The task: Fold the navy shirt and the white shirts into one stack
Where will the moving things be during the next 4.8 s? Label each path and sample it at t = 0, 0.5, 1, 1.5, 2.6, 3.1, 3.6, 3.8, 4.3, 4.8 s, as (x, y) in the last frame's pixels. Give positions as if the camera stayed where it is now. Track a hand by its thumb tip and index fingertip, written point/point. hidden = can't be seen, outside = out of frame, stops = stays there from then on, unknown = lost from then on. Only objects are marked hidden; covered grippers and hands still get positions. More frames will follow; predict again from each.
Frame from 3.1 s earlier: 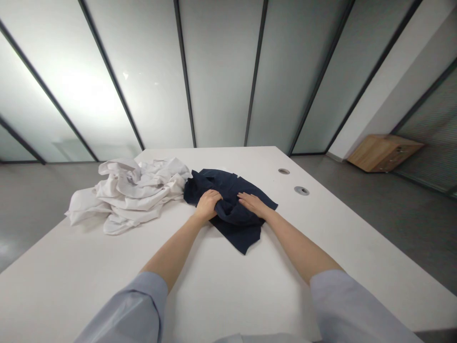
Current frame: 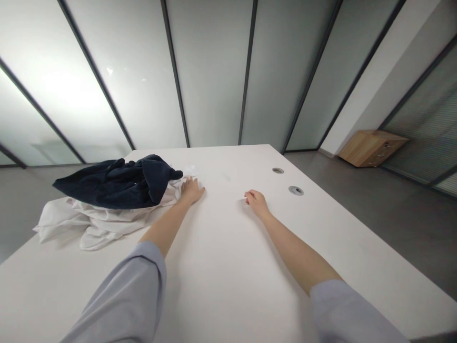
left hand: (203, 189)/(195, 180) (203, 208)/(199, 199) (209, 212)/(200, 199) (210, 214)/(199, 200) unknown
right hand: (246, 194)/(245, 199) (245, 197)/(242, 200) (230, 211)/(236, 196) unknown

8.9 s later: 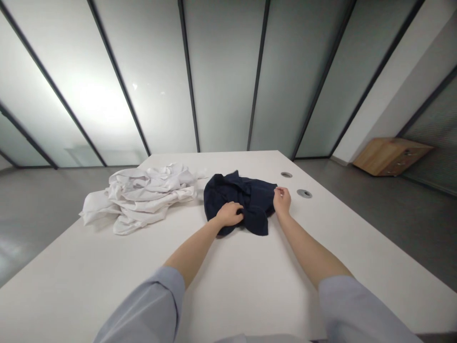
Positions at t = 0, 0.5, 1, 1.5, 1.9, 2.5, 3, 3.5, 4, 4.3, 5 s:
navy short-sleeved shirt: (238, 200) (240, 195) (238, 197) (243, 229) (241, 220) (240, 214) (241, 210) (239, 206) (239, 214) (240, 215) (238, 211)
left hand: (242, 215)/(245, 212) (226, 206)/(231, 200) (225, 196)/(223, 193) (230, 214)/(237, 209) (216, 194)/(219, 185) (215, 199)/(214, 193) (225, 204)/(220, 199) (220, 201)/(216, 192) (222, 215)/(220, 202) (221, 212)/(217, 201) (220, 201)/(212, 193)
right hand: (277, 189)/(274, 186) (255, 200)/(257, 195) (244, 213)/(245, 214) (248, 203)/(246, 200) (253, 202)/(255, 195) (255, 201)/(257, 197) (251, 201)/(251, 197) (253, 201)/(257, 196) (258, 199)/(262, 194) (258, 203)/(261, 194) (254, 194)/(257, 188)

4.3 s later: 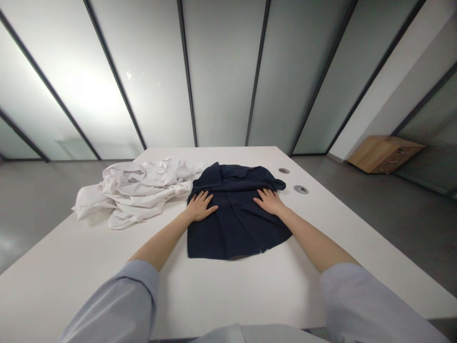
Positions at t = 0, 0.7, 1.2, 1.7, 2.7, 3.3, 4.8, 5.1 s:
navy short-sleeved shirt: (236, 210) (234, 206) (235, 222) (235, 226) (237, 233) (238, 231) stops
left hand: (217, 207)/(214, 196) (216, 196)/(209, 188) (220, 201)/(214, 193) (198, 181)/(199, 182) (222, 193)/(214, 186) (217, 192)/(215, 189) (219, 195)/(216, 188) (219, 195)/(216, 188)
right hand: (254, 198)/(258, 190) (251, 190)/(254, 184) (256, 194)/(261, 194) (252, 196)/(254, 190) (248, 180)/(252, 175) (245, 164)/(246, 158) (270, 185)/(272, 188) (284, 174)/(285, 177)

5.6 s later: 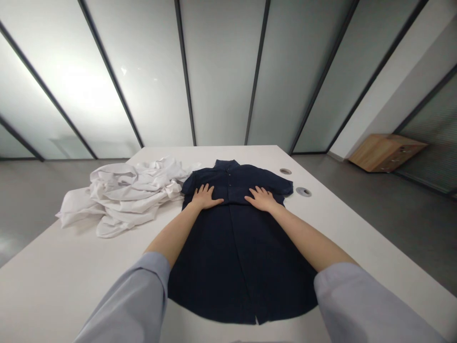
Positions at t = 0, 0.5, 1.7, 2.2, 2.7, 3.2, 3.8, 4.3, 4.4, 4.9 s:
left hand: (224, 200)/(213, 187) (215, 189)/(210, 182) (219, 199)/(215, 191) (218, 199)/(216, 192) (219, 199)/(215, 192) (219, 199)/(215, 192) (209, 192)/(207, 178) unknown
right hand: (245, 196)/(249, 189) (246, 191)/(250, 184) (287, 184)/(292, 185) (285, 178)/(287, 177) (249, 189)/(249, 178) (251, 192)/(255, 185) (244, 193)/(244, 190) (244, 194)/(244, 194) stops

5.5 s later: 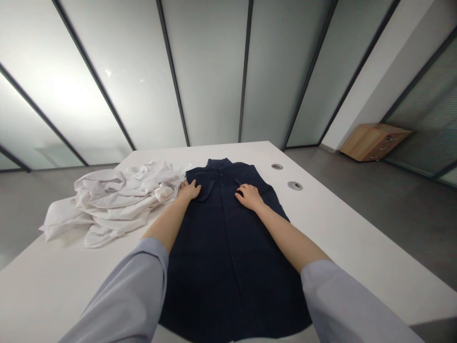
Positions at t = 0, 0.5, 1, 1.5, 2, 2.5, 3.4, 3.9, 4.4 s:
navy short-sleeved shirt: (227, 236) (228, 238) (231, 246) (231, 248) (229, 250) (230, 247) (229, 251) (230, 241) (226, 221)
left hand: (199, 185)/(193, 181) (211, 195)/(206, 187) (210, 197)/(207, 194) (210, 196)/(208, 189) (203, 183)/(203, 180) (202, 184)/(203, 180) (218, 195)/(211, 185) (220, 188)/(212, 181) (220, 196)/(211, 188)
right hand: (236, 194)/(236, 192) (238, 192)/(243, 185) (241, 190)/(243, 192) (238, 193)/(238, 186) (243, 179)/(240, 177) (242, 179)/(238, 176) (228, 192)/(232, 183) (222, 196)/(230, 187) (223, 187)/(229, 179)

